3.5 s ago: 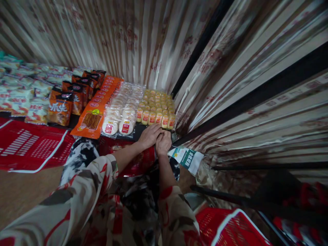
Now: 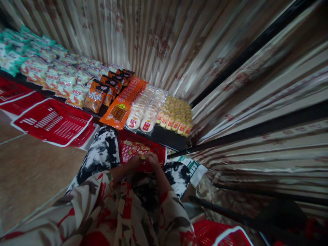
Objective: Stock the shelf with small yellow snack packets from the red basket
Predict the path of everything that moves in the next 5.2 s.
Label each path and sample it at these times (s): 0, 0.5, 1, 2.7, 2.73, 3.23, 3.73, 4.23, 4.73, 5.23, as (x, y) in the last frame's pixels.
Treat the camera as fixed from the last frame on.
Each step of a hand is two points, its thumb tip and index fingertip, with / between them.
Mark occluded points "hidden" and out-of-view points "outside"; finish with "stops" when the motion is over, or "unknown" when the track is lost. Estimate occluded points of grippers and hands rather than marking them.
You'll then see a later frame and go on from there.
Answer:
small yellow snack packet: (143, 155) (146, 156) (144, 155) (144, 154) (145, 153) (145, 153) (147, 152) (152, 148) (161, 142) (173, 136)
left hand: (143, 160)/(143, 160) (146, 159)/(143, 160) (143, 160)/(141, 158) (143, 158)/(144, 153) (143, 158)/(144, 153) (144, 157)/(144, 153) (144, 156)/(145, 154) (148, 153)/(149, 149) (157, 146)/(159, 143) (171, 140)/(173, 138)
right hand: (145, 154)/(146, 157) (149, 152)/(149, 154) (148, 153)/(148, 153) (146, 152)/(147, 153) (146, 152)/(147, 153) (149, 153)/(149, 150) (150, 152)/(151, 149) (154, 152)/(156, 149) (163, 147)/(166, 141) (175, 146)/(179, 139)

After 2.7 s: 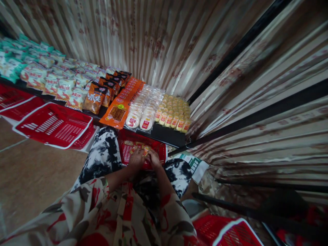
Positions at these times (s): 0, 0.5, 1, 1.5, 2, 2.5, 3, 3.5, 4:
small yellow snack packet: (146, 152) (146, 152) (148, 151) (153, 146) (162, 139) (174, 133) (181, 130) (185, 129) (184, 130)
left hand: (144, 156)/(145, 151) (145, 155)/(145, 151) (145, 154)/(146, 152) (149, 151)/(150, 146) (157, 143)/(159, 140) (171, 136)/(172, 135) (178, 135)/(179, 136) (183, 133)/(183, 134) (183, 133)/(182, 134)
right hand: (147, 150)/(148, 151) (149, 151)/(150, 148) (151, 150)/(152, 147) (154, 149)/(157, 146) (163, 144)/(166, 138) (174, 142)/(178, 135) (176, 143)/(180, 135) (177, 141)/(186, 133) (176, 140)/(185, 134)

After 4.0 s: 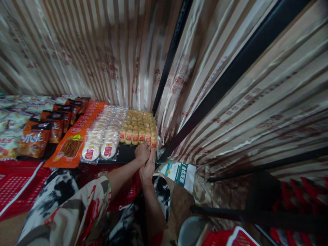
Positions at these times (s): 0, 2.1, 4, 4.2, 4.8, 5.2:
left hand: (150, 147)/(150, 148) (103, 187)/(101, 188) unknown

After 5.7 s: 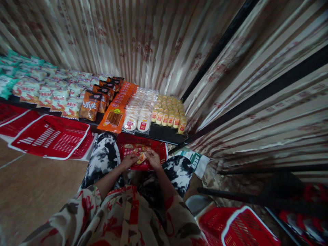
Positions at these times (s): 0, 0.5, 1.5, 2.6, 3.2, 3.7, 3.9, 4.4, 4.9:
small yellow snack packet: (141, 158) (143, 158) (146, 155) (154, 146) (160, 143) (165, 140) (168, 140) (169, 138) (171, 131)
left hand: (141, 158)/(139, 161) (143, 160)/(141, 162) (146, 157)/(145, 158) (152, 150)/(151, 150) (158, 148)/(156, 147) (162, 143)/(162, 143) (163, 143)/(164, 142) (165, 142)/(165, 142) (167, 135)/(168, 135)
right hand: (144, 152)/(146, 151) (146, 151)/(147, 149) (149, 151)/(151, 148) (155, 152)/(155, 147) (163, 149)/(162, 146) (168, 146)/(167, 143) (170, 145)/(169, 142) (173, 144)/(171, 140) (174, 139)/(173, 134)

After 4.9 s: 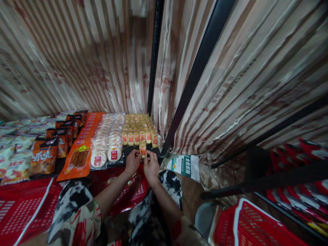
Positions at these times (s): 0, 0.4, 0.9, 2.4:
small yellow snack packet: (143, 149) (145, 143) (147, 141) (149, 142)
left hand: (141, 155)/(141, 154) (143, 149)/(144, 148) (145, 145)/(146, 145) (146, 146)/(146, 143)
right hand: (147, 157)/(146, 152) (148, 154)/(146, 147) (150, 154)/(148, 146) (150, 154)/(149, 146)

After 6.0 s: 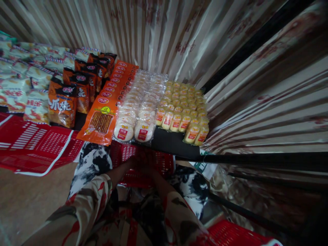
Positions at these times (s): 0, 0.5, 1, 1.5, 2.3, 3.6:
small yellow snack packet: hidden hidden hidden (135, 164) (137, 164) (144, 163)

